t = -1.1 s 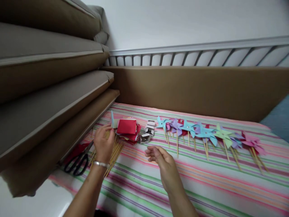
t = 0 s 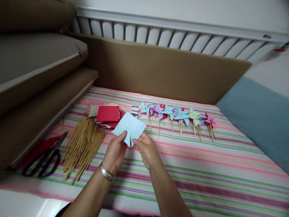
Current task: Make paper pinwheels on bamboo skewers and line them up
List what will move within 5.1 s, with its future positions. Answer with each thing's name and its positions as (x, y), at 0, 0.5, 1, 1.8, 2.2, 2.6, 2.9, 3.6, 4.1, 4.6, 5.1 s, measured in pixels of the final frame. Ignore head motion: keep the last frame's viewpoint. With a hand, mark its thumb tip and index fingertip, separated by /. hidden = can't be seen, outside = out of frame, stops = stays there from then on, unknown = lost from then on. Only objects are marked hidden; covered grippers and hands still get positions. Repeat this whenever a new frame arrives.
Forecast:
light blue paper square (pinwheel head): (129, 128) (124, 128) (122, 127) (125, 126) (130, 128) (138, 135) (130, 139) (120, 129) (128, 132) (131, 133) (131, 138)
left hand: (128, 130)/(128, 129) (124, 130)/(126, 126) (123, 128)/(123, 126) (125, 130)/(126, 129) (130, 132)/(132, 131) (125, 130)/(130, 132) (131, 136)/(130, 133) (122, 130)/(120, 127) (129, 134)/(128, 131) (132, 135)/(132, 131) (132, 139)/(131, 132)
right hand: (132, 138)/(132, 131) (130, 138)/(131, 133) (131, 135)/(130, 134) (132, 136)/(132, 137) (133, 135)/(133, 131) (143, 138)/(142, 137) (138, 138)/(137, 135) (126, 144)/(118, 142) (129, 138)/(129, 141) (133, 136)/(133, 138) (139, 135)/(143, 125)

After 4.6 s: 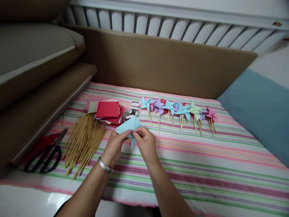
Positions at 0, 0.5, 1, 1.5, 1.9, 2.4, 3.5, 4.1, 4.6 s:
light blue paper square (pinwheel head): (131, 128) (132, 133) (135, 136) (122, 127) (122, 128) (130, 131) (134, 139) (138, 139) (134, 134)
left hand: (132, 130)/(133, 126) (132, 134)/(131, 128) (136, 136)/(134, 130) (124, 127)/(122, 125) (124, 128)/(122, 126) (132, 136)/(132, 134) (132, 141)/(132, 141) (136, 138)/(135, 133) (135, 133)/(134, 131)
right hand: (133, 131)/(134, 133) (139, 130)/(143, 121) (137, 134)/(140, 123) (136, 135)/(132, 126) (130, 138)/(127, 138) (133, 135)/(131, 135) (138, 135)/(139, 124) (138, 138)/(137, 129) (135, 131)/(138, 124)

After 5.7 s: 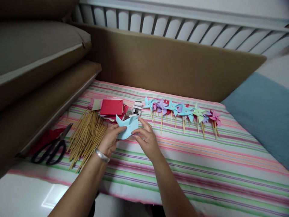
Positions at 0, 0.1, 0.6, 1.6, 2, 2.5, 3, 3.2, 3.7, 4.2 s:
light blue paper square (pinwheel head): (128, 127) (129, 127) (131, 130) (137, 140) (140, 138) (137, 133) (121, 124) (121, 125) (123, 125) (124, 127)
left hand: (129, 126)/(128, 126) (131, 127)/(129, 127) (134, 131)/(133, 131) (136, 141)/(135, 142) (139, 139)/(137, 130) (140, 132)/(139, 130) (121, 123)/(121, 122) (122, 123)/(120, 122) (124, 124)/(123, 124) (126, 126)/(125, 125)
right hand: (134, 134)/(132, 134) (134, 134)/(132, 133) (134, 132)/(134, 133) (141, 139)/(137, 128) (141, 139)/(139, 131) (138, 131)/(140, 125) (133, 139)/(126, 131) (132, 135)/(129, 133) (134, 135)/(129, 133) (134, 137)/(129, 136)

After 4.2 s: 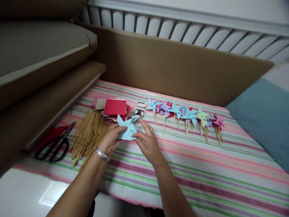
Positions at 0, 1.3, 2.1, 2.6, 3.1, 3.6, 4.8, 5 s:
light blue paper square (pinwheel head): (128, 127) (135, 131) (138, 133) (129, 133) (49, 200) outside (107, 121) (93, 113)
left hand: (129, 127)/(128, 126) (138, 134)/(138, 131) (140, 134)/(140, 131) (130, 132)/(129, 132) (48, 205)/(48, 204) outside (105, 120)/(108, 118) (92, 114)/(92, 114)
right hand: (138, 138)/(132, 137) (139, 133)/(139, 134) (139, 133)/(140, 136) (146, 139)/(147, 134) unknown

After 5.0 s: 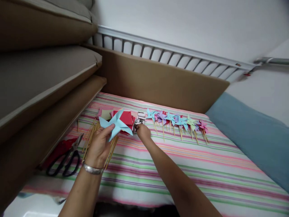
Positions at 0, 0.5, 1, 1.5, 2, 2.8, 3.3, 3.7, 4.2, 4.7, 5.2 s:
light blue paper square (pinwheel head): (116, 124) (117, 124) (128, 124) (137, 128) (128, 125) (141, 133) (146, 136) (145, 137) (145, 136) (147, 138) (147, 138)
small metal pin: hidden (141, 132) (140, 149) (140, 148) (140, 149) (148, 139) (148, 138) (147, 138) (148, 139) stops
left hand: (117, 124)/(115, 124) (117, 124)/(114, 126) (129, 125)/(125, 127) (137, 127)/(133, 131) (129, 126)/(124, 128) (141, 132)/(139, 131) (149, 136)/(148, 134) (148, 136)/(147, 133) (148, 138)/(147, 135) (151, 140)/(149, 137) (151, 139)/(150, 137)
right hand: (137, 128)/(136, 129) (140, 132)/(140, 132) (145, 149)/(140, 148) (142, 147)/(138, 147) (142, 150)/(139, 148) (152, 139)/(149, 140) (150, 139)/(148, 139) (149, 139)/(148, 139) (149, 139)/(149, 140) (152, 139)/(152, 139) (151, 139)/(152, 140)

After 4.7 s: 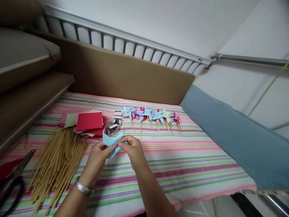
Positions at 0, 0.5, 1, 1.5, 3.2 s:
light blue paper square (pinwheel head): (114, 142) (113, 143) (114, 143) (114, 143) (23, 149)
left hand: (117, 144)/(117, 140) (118, 144)/(118, 141) (117, 144)/(118, 140) (117, 145)/(118, 141) (24, 149)/(28, 142)
right hand: (118, 142)/(120, 143) (118, 143)/(120, 143) (118, 143)/(119, 144) (116, 143)/(120, 139) (53, 127)/(56, 129)

